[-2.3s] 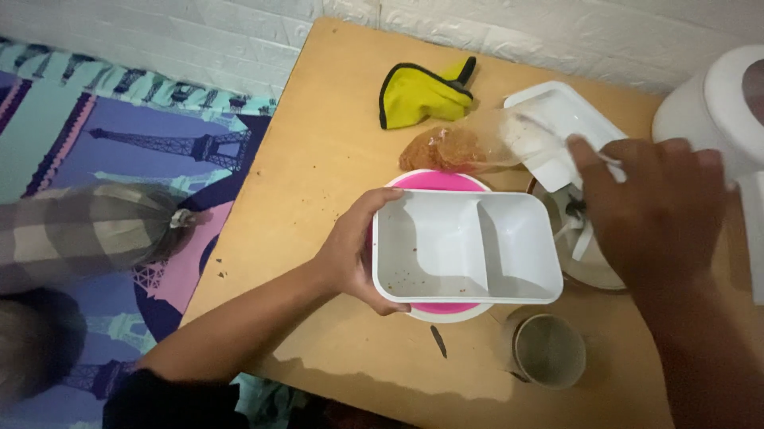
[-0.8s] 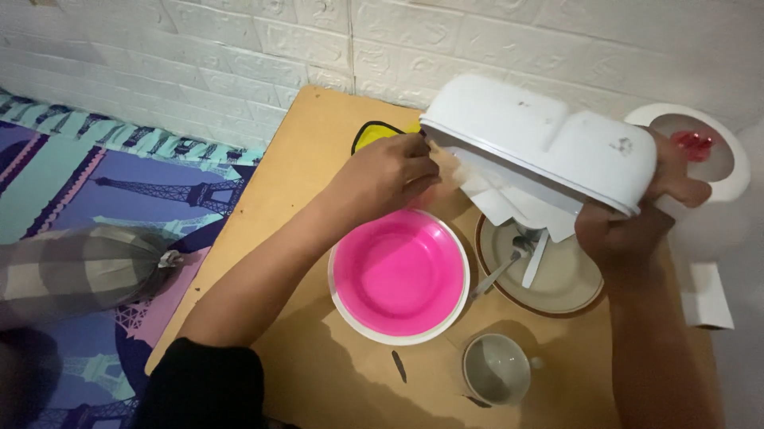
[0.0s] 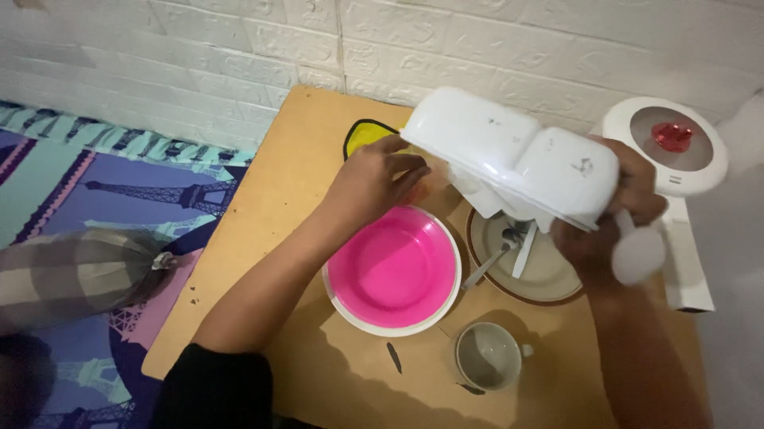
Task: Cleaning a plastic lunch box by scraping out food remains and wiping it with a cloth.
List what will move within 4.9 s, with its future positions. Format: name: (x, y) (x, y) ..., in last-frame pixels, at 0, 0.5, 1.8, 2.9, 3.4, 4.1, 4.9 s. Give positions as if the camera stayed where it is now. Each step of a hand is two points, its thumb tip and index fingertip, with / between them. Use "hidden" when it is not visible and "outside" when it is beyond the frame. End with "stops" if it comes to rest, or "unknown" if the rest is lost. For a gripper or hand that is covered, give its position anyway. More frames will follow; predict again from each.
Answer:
white divided lunch box: (511, 157) (544, 178) (491, 133) stops
clear plastic bag of brown food: (420, 185) (417, 192) (388, 178) (465, 213) (455, 211) (442, 211) (449, 210)
white plastic spoon: (633, 242) (659, 141) (419, 253) (419, 260) stops
left hand: (421, 173)/(424, 164) (415, 191)/(424, 182) (385, 147)/(391, 147) (458, 232)/(468, 216) (443, 201)/(454, 202) (441, 204)/(448, 200) (433, 259)/(450, 185)
right hand: (534, 187)/(579, 164) (599, 187)/(622, 178) (445, 267)/(446, 247) (496, 188)/(473, 188) (470, 207)/(457, 196) (452, 200)/(446, 200) (437, 255)/(460, 188)

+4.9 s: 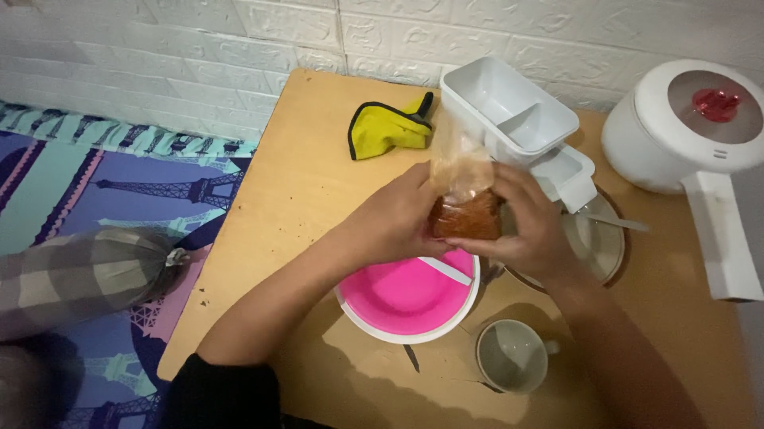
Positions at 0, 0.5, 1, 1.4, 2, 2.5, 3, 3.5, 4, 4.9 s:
clear plastic bag of brown food: (464, 200) (460, 205) (451, 199) (462, 203) (463, 210) (466, 210) (435, 221) (472, 197) (455, 176) (328, 139)
left hand: (449, 254)/(464, 173) (439, 242)/(448, 198) (457, 221)/(462, 205) (458, 206)/(469, 201) (460, 206)/(469, 197) (462, 196)/(473, 202) (438, 185)/(452, 200) (430, 188)/(457, 173) (450, 189)/(448, 155) (324, 123)/(301, 100)
right hand: (454, 249)/(475, 176) (453, 239)/(474, 188) (445, 246)/(468, 186) (463, 208)/(460, 187) (475, 199)/(456, 198) (479, 190)/(459, 187) (454, 242)/(439, 220) (467, 228)/(483, 176) (476, 198)/(488, 172) (529, 167)/(530, 146)

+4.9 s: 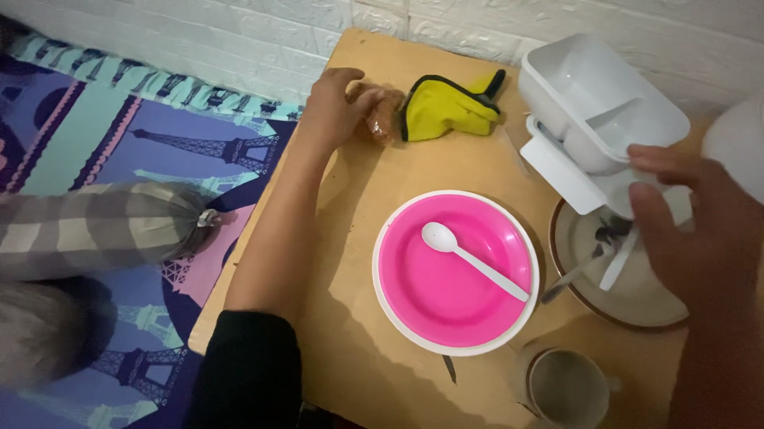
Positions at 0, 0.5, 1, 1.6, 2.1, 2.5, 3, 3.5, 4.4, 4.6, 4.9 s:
clear plastic bag of brown food: (380, 114) (364, 117) stops
white plastic spoon: (473, 259) (473, 259) (473, 259) (473, 259) (473, 259) (457, 246) (485, 197) (480, 273) (547, 209) (610, 95) (555, 150)
yellow cloth with black trim: (449, 108) (449, 108) (449, 108) (474, 125) (471, 120) (414, 83) (388, 95) (501, 180) outside (648, 197) (697, 233)
left hand: (378, 95)/(356, 66) (408, 86)/(377, 102) (452, 174)/(467, 151) (470, 112)/(457, 103) (451, 85)/(451, 87) (377, 40)/(387, 54) (370, 92)/(382, 70) (479, 173)/(496, 113) (537, 211)/(527, 218) (560, 146)/(571, 151) (526, 123)/(545, 138)
right hand: (637, 186)/(646, 160) (667, 190)/(652, 209) (638, 226)/(664, 181) (635, 219)/(642, 187) (495, 171)/(535, 88) (470, 257)/(468, 235) (505, 211)/(496, 186) (538, 224)/(642, 121) outside (667, 258)/(658, 230) outside/(736, 220)

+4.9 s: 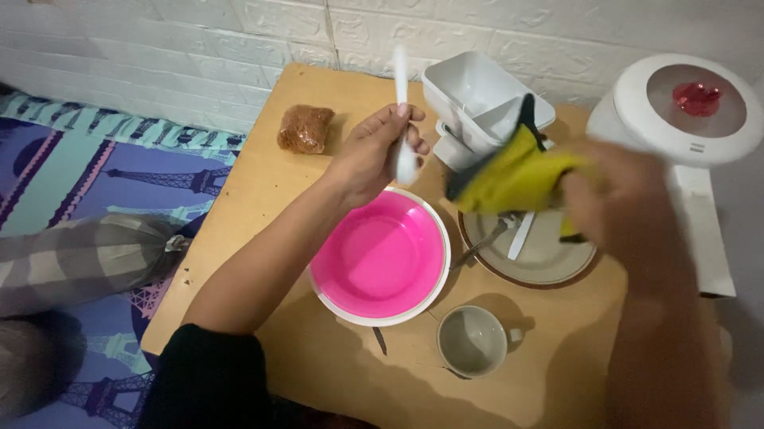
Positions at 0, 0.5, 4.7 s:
white plastic spoon: (403, 119) (390, 83) (391, 175)
yellow cloth with black trim: (516, 172) (449, 147) (576, 251)
pink plastic bowl: (377, 253) (377, 253) (555, 147)
left hand: (401, 107)/(418, 118) (383, 82)/(407, 132) (353, 319)/(345, 301)
right hand: (577, 172)/(557, 162) (444, 212)/(425, 194) (610, 208)/(619, 199)

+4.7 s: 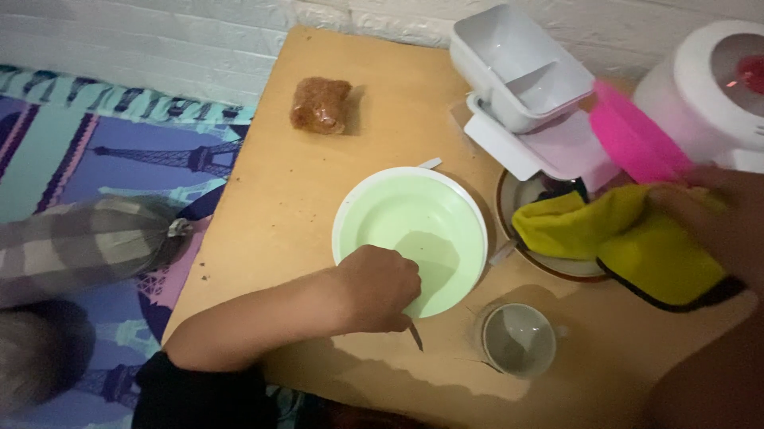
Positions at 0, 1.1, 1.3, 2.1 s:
yellow cloth with black trim: (621, 238) (586, 237) (577, 237) (539, 219)
pink plastic bowl: (635, 137) (671, 193) stops
light green plate: (412, 241) (363, 121) (332, 86) (346, 106)
white deep plate: (411, 241) (374, 147) (367, 143) (445, 142)
left hand: (397, 324)/(385, 304) (358, 158)/(345, 153) (330, 111)/(332, 103) (306, 91)/(335, 115)

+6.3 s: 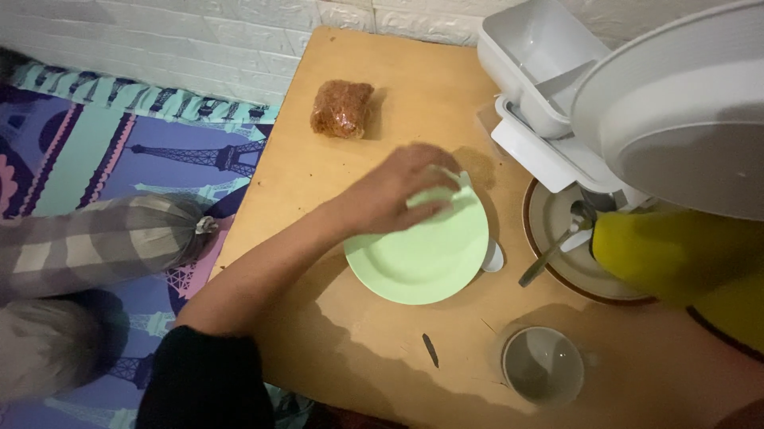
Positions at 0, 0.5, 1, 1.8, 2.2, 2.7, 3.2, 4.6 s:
white divided lunch box: (543, 62) (543, 62) (543, 62) (526, 110) (486, 170) (448, 190) (441, 187) (417, 123)
yellow cloth with black trim: hidden hidden hidden (709, 263) (736, 265) outside outside (512, 268)
white deep plate: hidden hidden hidden (660, 106) (630, 117) stops
left hand: (446, 208)/(445, 195) (468, 147)/(476, 127) (576, 173)/(607, 134) (490, 203)/(493, 187) (435, 250)/(441, 243) (413, 226)/(415, 174) (401, 189)/(399, 183) (404, 165)/(413, 168)

